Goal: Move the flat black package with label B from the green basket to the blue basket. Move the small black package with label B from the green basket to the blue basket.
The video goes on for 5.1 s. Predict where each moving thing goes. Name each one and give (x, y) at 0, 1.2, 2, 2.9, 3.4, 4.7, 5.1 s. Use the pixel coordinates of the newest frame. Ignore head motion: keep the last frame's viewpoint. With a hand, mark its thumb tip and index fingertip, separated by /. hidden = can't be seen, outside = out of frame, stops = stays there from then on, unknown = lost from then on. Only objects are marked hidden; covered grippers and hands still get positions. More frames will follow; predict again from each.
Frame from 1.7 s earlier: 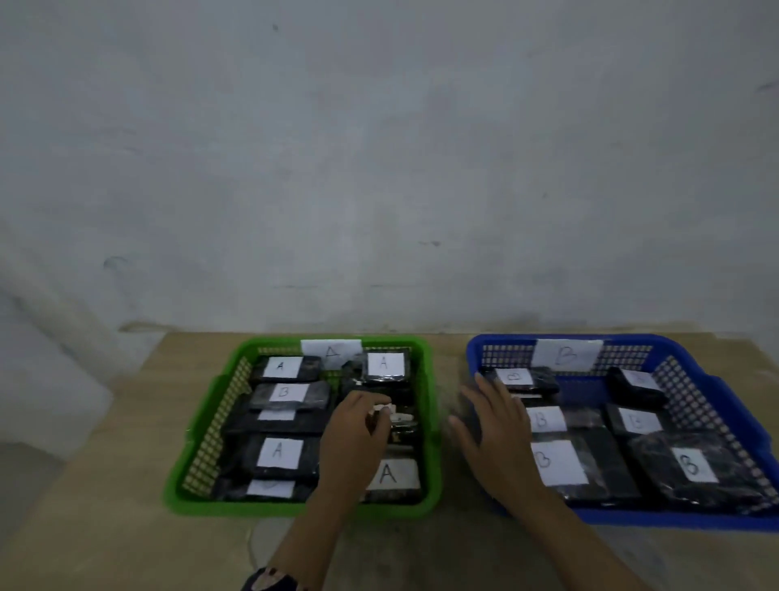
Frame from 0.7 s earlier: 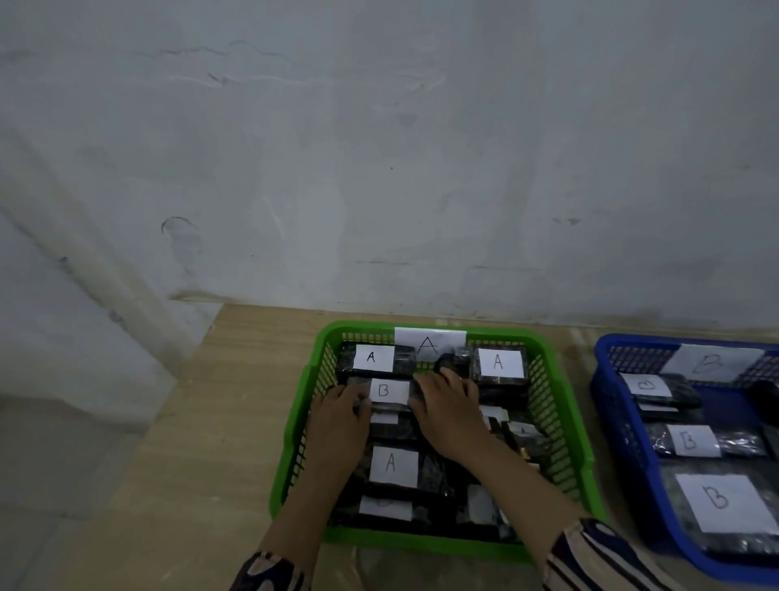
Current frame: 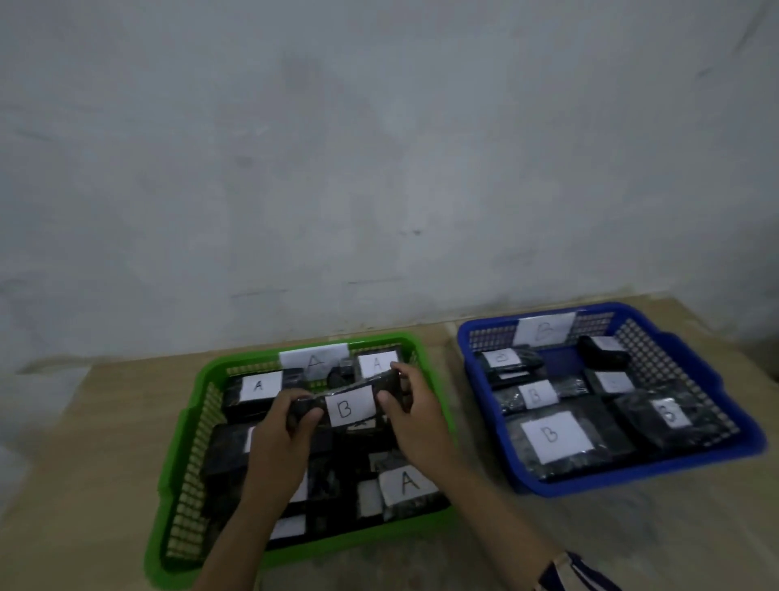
flat black package labeled B: (349, 405) (517, 394) (525, 395) stops
small black package labeled B: (287, 528) (287, 528) (287, 528) (287, 528) (283, 526) (346, 411) (378, 404)
long black package labeled A: (301, 486) (301, 486) (301, 486) (239, 462) (195, 459) (266, 519) (272, 514)
left hand: (316, 406)/(313, 401) (509, 384)/(483, 352) (377, 430)/(366, 399) (197, 462)/(180, 448) (149, 472)/(122, 462) (237, 510)/(270, 464) (257, 480)/(275, 452)
right hand: (380, 388)/(386, 357) (548, 382)/(552, 358) (438, 413)/(433, 388) (328, 456)/(319, 429) (311, 516)/(316, 498) (379, 412)/(370, 402) (414, 407)/(404, 391)

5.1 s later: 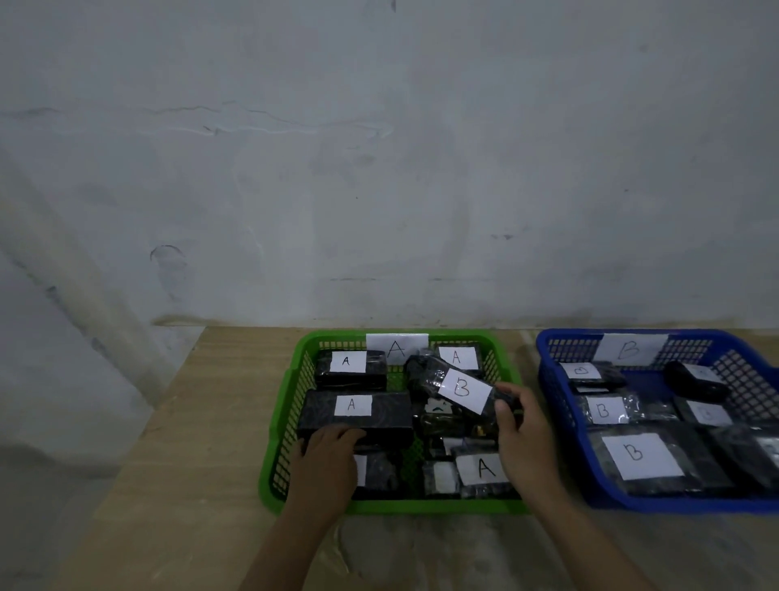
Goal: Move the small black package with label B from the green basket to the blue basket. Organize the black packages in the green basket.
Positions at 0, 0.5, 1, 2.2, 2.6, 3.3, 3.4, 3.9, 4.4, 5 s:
small black package labeled B: (464, 390) (525, 419) (641, 391) (586, 361) stops
long black package labeled A: (360, 470) (344, 467) stops
left hand: (349, 439)/(363, 418) (497, 409)/(500, 386) (604, 384)/(576, 359) (597, 387)/(570, 352) (532, 391)/(508, 368) (359, 457)/(350, 428) (362, 450)/(353, 421) (414, 438)/(409, 427) (487, 474)/(461, 434) (468, 458)/(457, 433)
right hand: (500, 397)/(490, 381) (568, 413)/(552, 394) (685, 390)/(695, 377) (613, 368)/(612, 360) (557, 397)/(543, 383) (480, 399)/(470, 389) (493, 406)/(481, 390) (515, 424)/(502, 405) (513, 431)/(503, 409) (503, 399)/(491, 386)

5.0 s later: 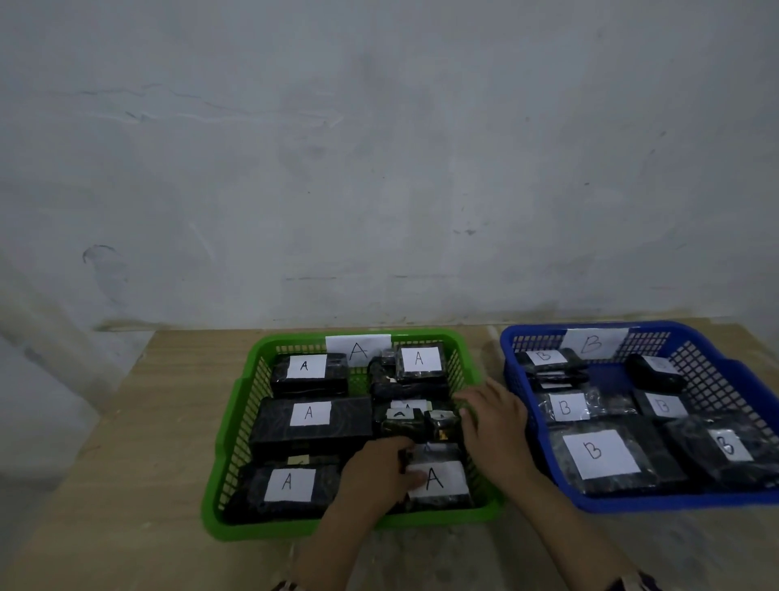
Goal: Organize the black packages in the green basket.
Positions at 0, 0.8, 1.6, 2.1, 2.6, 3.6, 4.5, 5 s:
tiny black package labeled A: (400, 419) (408, 429) (405, 419) (408, 433) stops
left hand: (427, 466)/(418, 439) (409, 429)/(404, 398) (398, 401)/(405, 393) (394, 413)/(406, 406) (391, 415)/(401, 414) (443, 413)/(441, 405) (430, 420)/(433, 417) (408, 400)/(407, 402)
right hand: (464, 403)/(453, 389) (448, 438)/(434, 396) (448, 422)/(430, 390) (467, 421)/(432, 400) (460, 420)/(428, 392) (467, 390)/(462, 361) stops

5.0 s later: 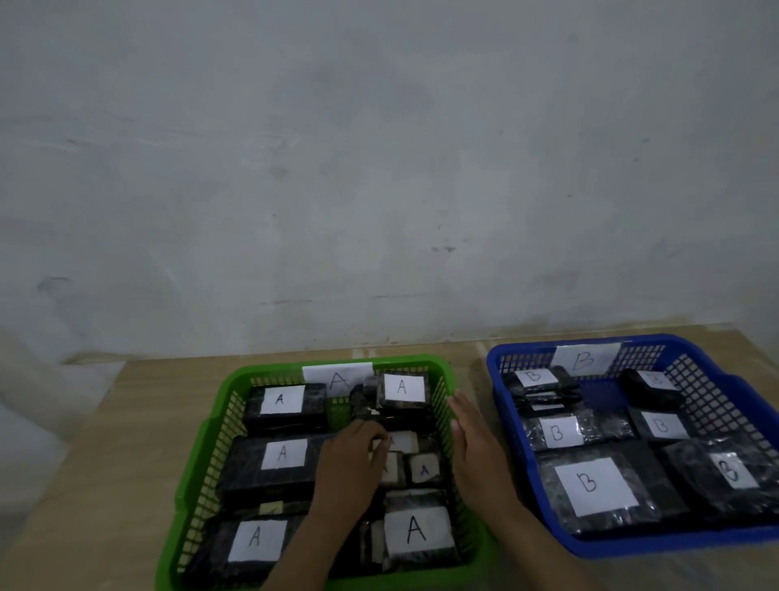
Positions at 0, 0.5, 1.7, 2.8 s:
wrapped package with large A label: (419, 531) (419, 531) (421, 528) (415, 445)
left hand: (387, 435)/(387, 436) (298, 512)/(287, 496) (412, 522)/(390, 486) (396, 432)/(387, 424)
right hand: (449, 418)/(443, 388) (444, 488)/(452, 432) (493, 518)/(490, 463) (457, 478)/(447, 436)

